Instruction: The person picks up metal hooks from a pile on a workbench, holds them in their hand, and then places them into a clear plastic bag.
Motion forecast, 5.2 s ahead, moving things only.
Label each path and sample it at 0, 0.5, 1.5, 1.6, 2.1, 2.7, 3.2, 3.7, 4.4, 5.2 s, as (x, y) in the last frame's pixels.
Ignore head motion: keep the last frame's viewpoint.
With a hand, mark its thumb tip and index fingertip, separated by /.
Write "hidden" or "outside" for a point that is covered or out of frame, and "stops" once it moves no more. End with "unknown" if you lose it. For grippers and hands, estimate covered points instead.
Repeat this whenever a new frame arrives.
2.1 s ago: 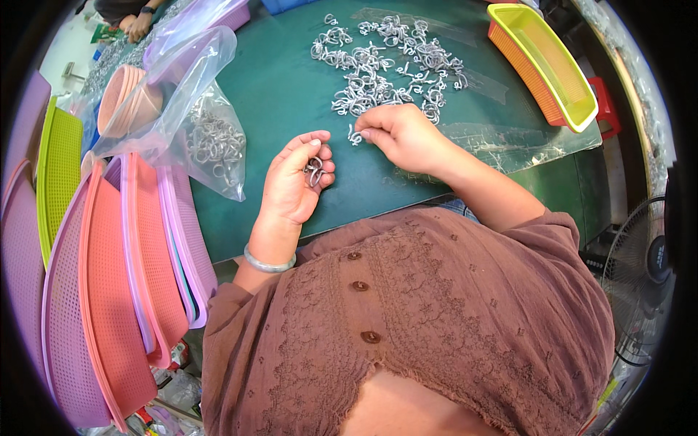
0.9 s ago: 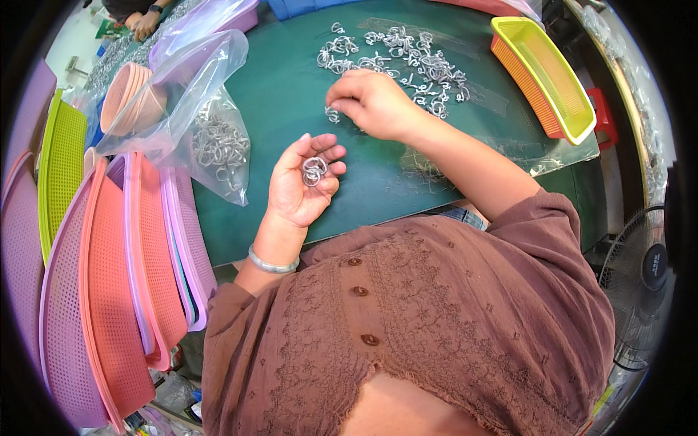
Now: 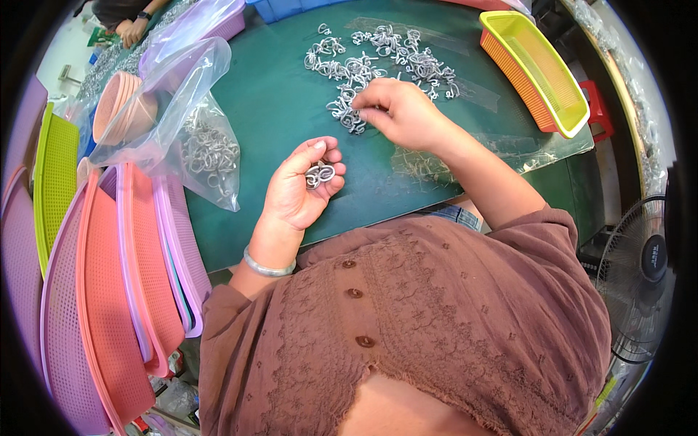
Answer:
handful of metal hooks: (320, 174) (321, 171) (326, 167) (326, 167) (331, 129) (298, 150) (310, 148) (317, 157) (321, 163) (320, 179)
interlocked silver hooks: hidden hidden hidden hidden hidden (362, 117) (349, 126) (355, 133) (342, 130) hidden
left hand: (318, 144)/(329, 143) (321, 142)/(330, 140) (331, 141)/(337, 137) (332, 141)/(337, 137) (344, 123)/(341, 125) (320, 139)/(316, 127) (334, 132)/(338, 127) (349, 146)/(346, 139) (320, 132)/(326, 131) (308, 152)/(323, 155)
right hand: (364, 112)/(356, 106) (365, 120)/(363, 116) (377, 127)/(365, 110) (381, 125)/(368, 114) (375, 121)/(374, 116) (369, 111)/(368, 112) (361, 119)/(354, 118) (358, 127)/(349, 125) (358, 128)/(346, 121) (356, 111)/(353, 108)

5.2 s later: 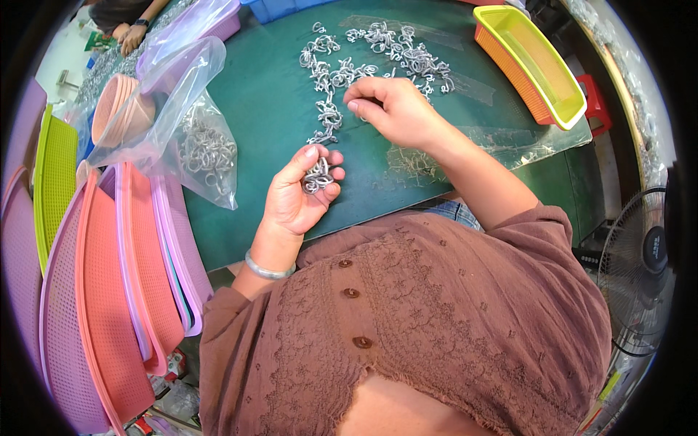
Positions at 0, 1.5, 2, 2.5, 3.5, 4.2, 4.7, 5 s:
handful of metal hooks: (317, 175) (294, 176) (291, 162) (291, 164) (292, 170) (294, 176) (297, 174) (297, 163)
tangled clump of metal hooks: (327, 120) (316, 147) (340, 155) (366, 161) stops
silver metal hook: hidden hidden (310, 140) (307, 141) (282, 149) hidden hidden hidden
linked silver hooks: hidden hidden hidden hidden (329, 111) (324, 126) (329, 116) (322, 118)
left hand: (305, 149)/(320, 151) (297, 149)/(300, 151) (300, 151)/(297, 154) (290, 148)/(294, 153) (272, 148)/(293, 138) (292, 144)/(299, 143) (299, 141)/(302, 134) (311, 133)/(308, 122)
right hand: (351, 107)/(349, 104) (328, 157)/(317, 137) (356, 161)/(344, 153) (317, 142)/(311, 136) (339, 106)/(334, 98) (331, 110)/(329, 105) (334, 101)/(333, 96) (330, 107)/(327, 105)

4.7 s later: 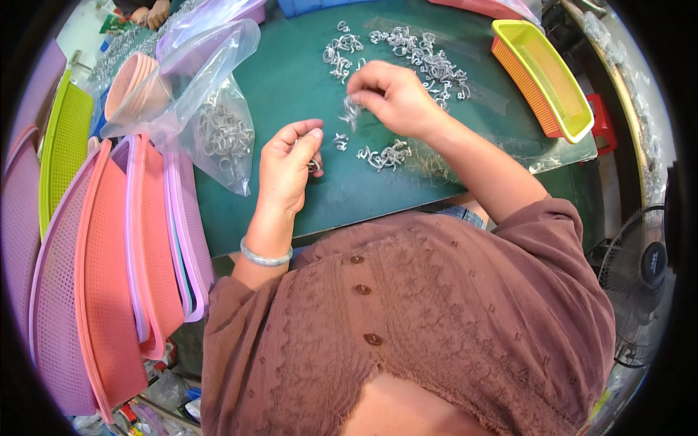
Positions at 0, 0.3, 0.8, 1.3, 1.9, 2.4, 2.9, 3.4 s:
handful of metal hooks: (313, 165) (314, 154) (317, 151) (323, 156) (322, 154) (328, 157) (297, 160) (304, 172)
linked silver hooks: (350, 110) (344, 111) (344, 115) (347, 116) (349, 114) (355, 118) (289, 140) hidden
silver metal hook: (340, 142) (340, 142) (340, 142) (340, 142) (340, 142) (340, 142) (340, 142) (323, 128)
left hand: (319, 132)/(321, 125) (332, 125)/(328, 114) (336, 126)/(336, 126) (331, 125)/(337, 127) (325, 116)/(341, 121) (331, 121)/(348, 125) (267, 131)/(299, 129) (291, 145)/(306, 143)
right hand: (357, 96)/(356, 92) (353, 101)/(350, 99) (359, 112)/(355, 106) (366, 112)/(361, 107) (361, 112)/(346, 109) (361, 115)/(350, 111) (333, 110)/(317, 101) (339, 133)/(328, 128)

